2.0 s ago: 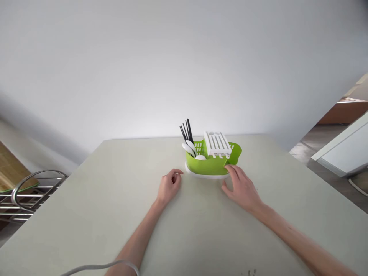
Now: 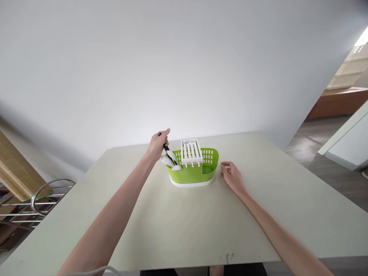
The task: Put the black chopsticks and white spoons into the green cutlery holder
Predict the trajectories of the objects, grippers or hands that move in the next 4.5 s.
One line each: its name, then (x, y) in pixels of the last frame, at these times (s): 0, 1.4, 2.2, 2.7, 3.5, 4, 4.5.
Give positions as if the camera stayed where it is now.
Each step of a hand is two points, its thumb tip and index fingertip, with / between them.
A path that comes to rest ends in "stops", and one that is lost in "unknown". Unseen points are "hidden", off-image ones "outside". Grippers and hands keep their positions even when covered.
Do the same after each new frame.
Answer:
bunch of black chopsticks: (167, 150) (131, 183) (134, 178) (119, 190) (119, 190) (117, 201) (117, 201)
left hand: (171, 129)/(166, 134) (137, 159)/(125, 174) (141, 176)/(139, 186) (126, 184)/(123, 180) (129, 186)/(121, 180) (152, 180)/(143, 164) (181, 167)/(178, 152)

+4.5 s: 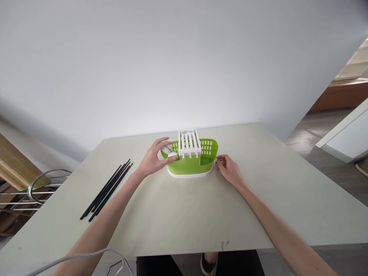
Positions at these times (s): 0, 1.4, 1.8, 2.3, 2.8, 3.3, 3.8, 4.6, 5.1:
bunch of white spoons: (168, 152) (171, 145) (168, 140) (134, 148) (130, 184) (132, 187) (134, 184) (129, 184) (128, 185)
left hand: (176, 158)/(173, 143) (172, 137)/(169, 142) (163, 126)/(158, 134) (127, 132)/(125, 142) (141, 166)/(130, 170) (144, 168)/(134, 174) (139, 167)/(136, 167) (129, 171)/(129, 170) (127, 171)/(126, 172)

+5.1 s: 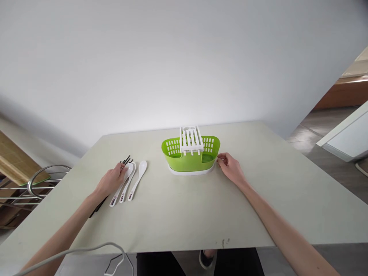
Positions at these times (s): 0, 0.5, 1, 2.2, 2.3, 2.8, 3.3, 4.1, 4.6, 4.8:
green cutlery holder: (191, 154) (191, 154) (191, 154) (136, 138) (134, 138) (132, 140) stops
left hand: (127, 168)/(126, 169) (121, 165)/(121, 162) (187, 151)/(186, 135) (125, 132)/(128, 124) (124, 133)/(126, 125) (114, 164)/(112, 159) unknown

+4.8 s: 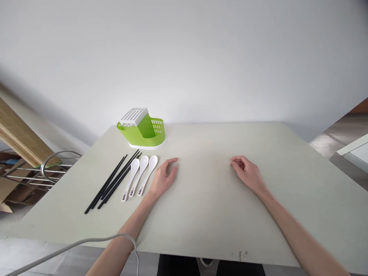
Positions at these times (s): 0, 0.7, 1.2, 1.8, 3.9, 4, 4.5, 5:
bunch of black chopsticks: (114, 181) (114, 181) (114, 181) (114, 181) hidden (123, 135) (180, 145) (189, 170)
right hand: (234, 163)/(232, 162) (237, 164)/(233, 162) (237, 165)/(233, 162) (237, 165)/(233, 162) (235, 165)/(230, 162) (235, 165)/(231, 162) (233, 166)/(228, 164) (231, 167)/(226, 166)

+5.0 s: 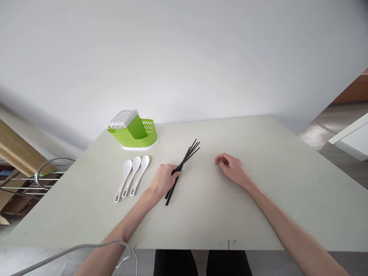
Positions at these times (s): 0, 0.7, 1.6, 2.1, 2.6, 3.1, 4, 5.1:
bunch of black chopsticks: (179, 169) (173, 173) (173, 176) stops
bunch of white spoons: (132, 176) (132, 176) (132, 176) (134, 173) (134, 169) (166, 157) (221, 165) (227, 172)
left hand: (179, 172)/(176, 180) (172, 178)/(173, 170) (142, 180)/(123, 167) (134, 185)/(127, 176) (129, 179)/(129, 177) (164, 168)/(164, 166) (224, 173)/(220, 173) (236, 179)/(221, 167)
right hand: (221, 163)/(216, 163) (222, 163)/(217, 163) (222, 163)/(218, 163) (222, 163)/(218, 163) (222, 164)/(217, 163) (224, 159)/(219, 158) (229, 152)/(222, 148) (234, 147)/(229, 155)

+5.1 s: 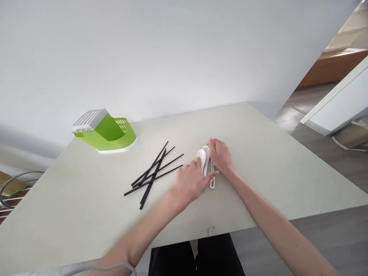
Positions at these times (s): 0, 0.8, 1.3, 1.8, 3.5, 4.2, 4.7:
green cutlery holder: (106, 133) (112, 134) (156, 123) (171, 128) (179, 131) stops
left hand: (213, 171)/(200, 161) (100, 121)/(97, 118) (159, 110)/(158, 107) (179, 116)/(178, 108) (170, 134)/(157, 121) (134, 148)/(137, 151) (146, 174)/(145, 172)
right hand: (211, 140)/(208, 148) (215, 139)/(214, 140) (214, 139)/(213, 141) (214, 141)/(213, 142) (209, 143)/(209, 143) stops

